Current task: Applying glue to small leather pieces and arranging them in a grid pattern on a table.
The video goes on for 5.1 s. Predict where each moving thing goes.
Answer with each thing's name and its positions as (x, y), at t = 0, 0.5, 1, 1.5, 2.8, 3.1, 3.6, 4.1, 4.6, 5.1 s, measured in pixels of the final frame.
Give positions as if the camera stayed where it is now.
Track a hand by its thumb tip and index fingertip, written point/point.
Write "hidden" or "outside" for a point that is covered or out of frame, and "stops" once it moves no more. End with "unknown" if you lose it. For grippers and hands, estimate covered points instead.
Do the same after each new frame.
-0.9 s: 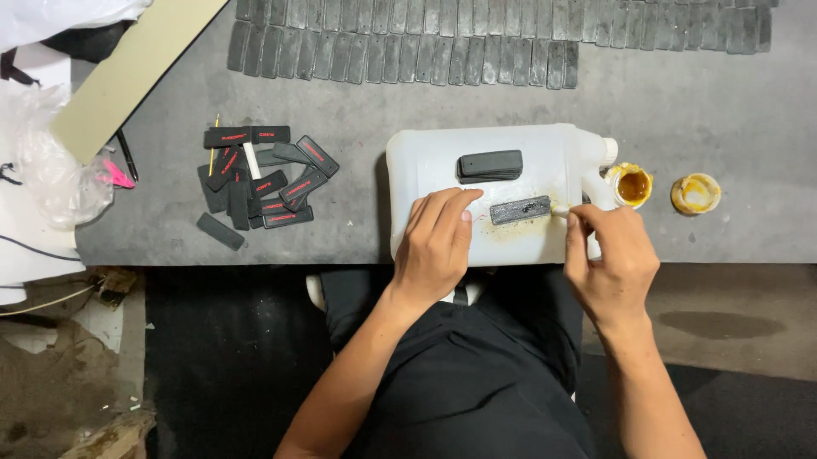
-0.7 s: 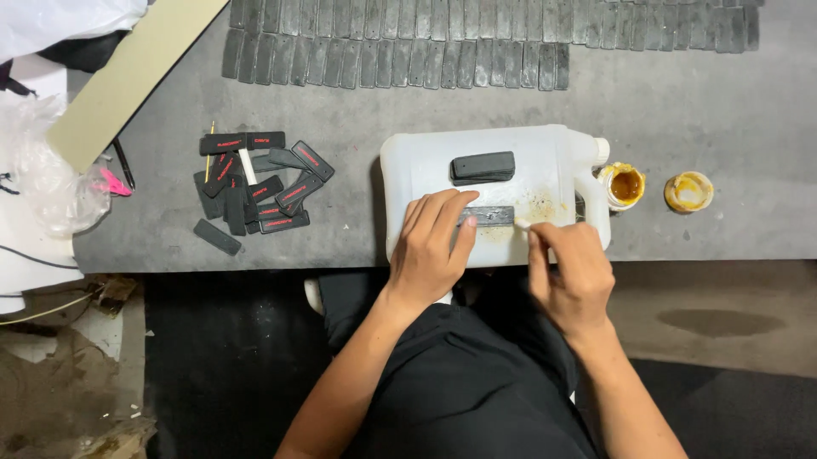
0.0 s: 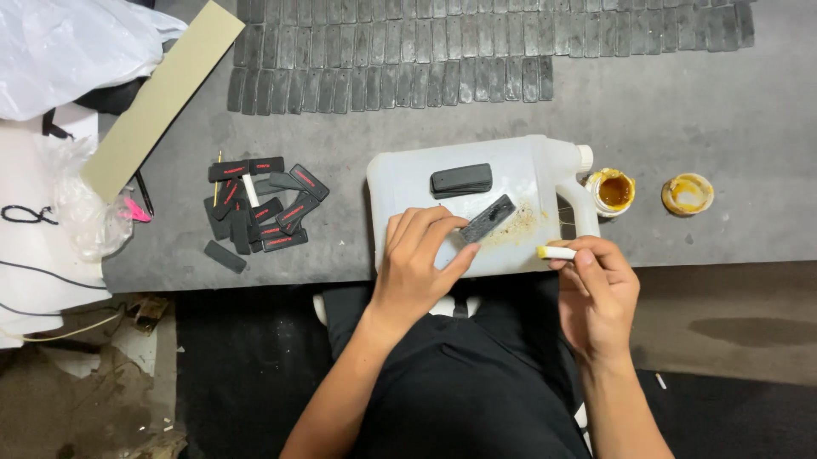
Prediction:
white glue applicator stick: (558, 252) (625, 201) (609, 93) (610, 85) (587, 47) (582, 46) (576, 78) (599, 82) (657, 168) (621, 189)
dark rectangular leather piece: (486, 218) (601, 171) (599, 86) (582, 86) (564, 79) stops
dark rectangular leather piece: (461, 177) (461, 177) (461, 177) (461, 177) (461, 177) (461, 177) (461, 177) (461, 177) (491, 207) (499, 225)
left hand: (479, 242)/(465, 223) (606, 197)/(582, 184) (584, 189)/(556, 166) (466, 202)/(459, 195) (447, 205)/(448, 196) (447, 205)/(447, 197) (445, 207)/(447, 198) (453, 189)/(440, 155) (481, 221)/(476, 197) (486, 242)/(477, 220)
right hand: (584, 251)/(574, 247) (656, 199)/(639, 193) (634, 92)/(626, 90) (627, 81)/(623, 79) (604, 45)/(601, 42) (599, 43)/(595, 40) (593, 73)/(587, 69) (619, 80)/(612, 79) (679, 169)/(676, 167) (626, 188)/(630, 184)

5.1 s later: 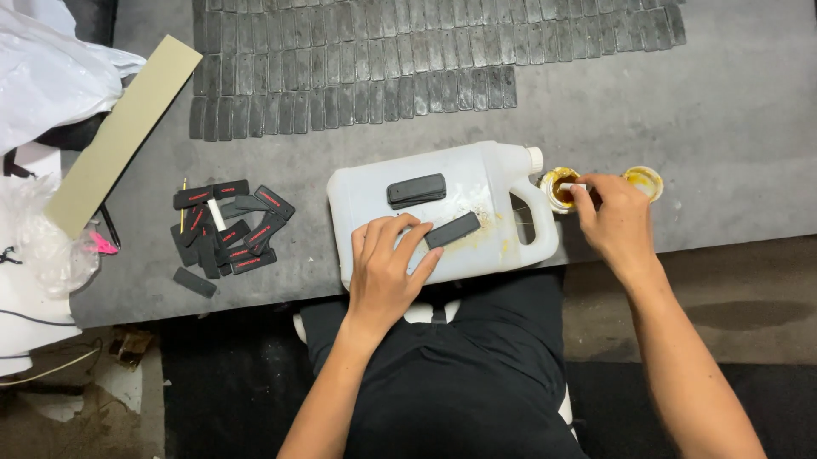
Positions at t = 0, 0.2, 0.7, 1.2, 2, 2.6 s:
white glue applicator stick: (573, 186) (577, 189) (596, 207) (659, 176) (437, 242) (435, 243)
left hand: (440, 248)/(429, 226) (437, 245)/(429, 228) (433, 246)/(426, 228) (427, 251)/(426, 236) (397, 240)/(402, 213) (391, 241)/(399, 216)
right hand: (577, 185)/(581, 181) (595, 178)/(599, 196) (621, 204)/(614, 204) (678, 187)/(671, 183) (452, 241)/(445, 239) (448, 241)/(442, 239)

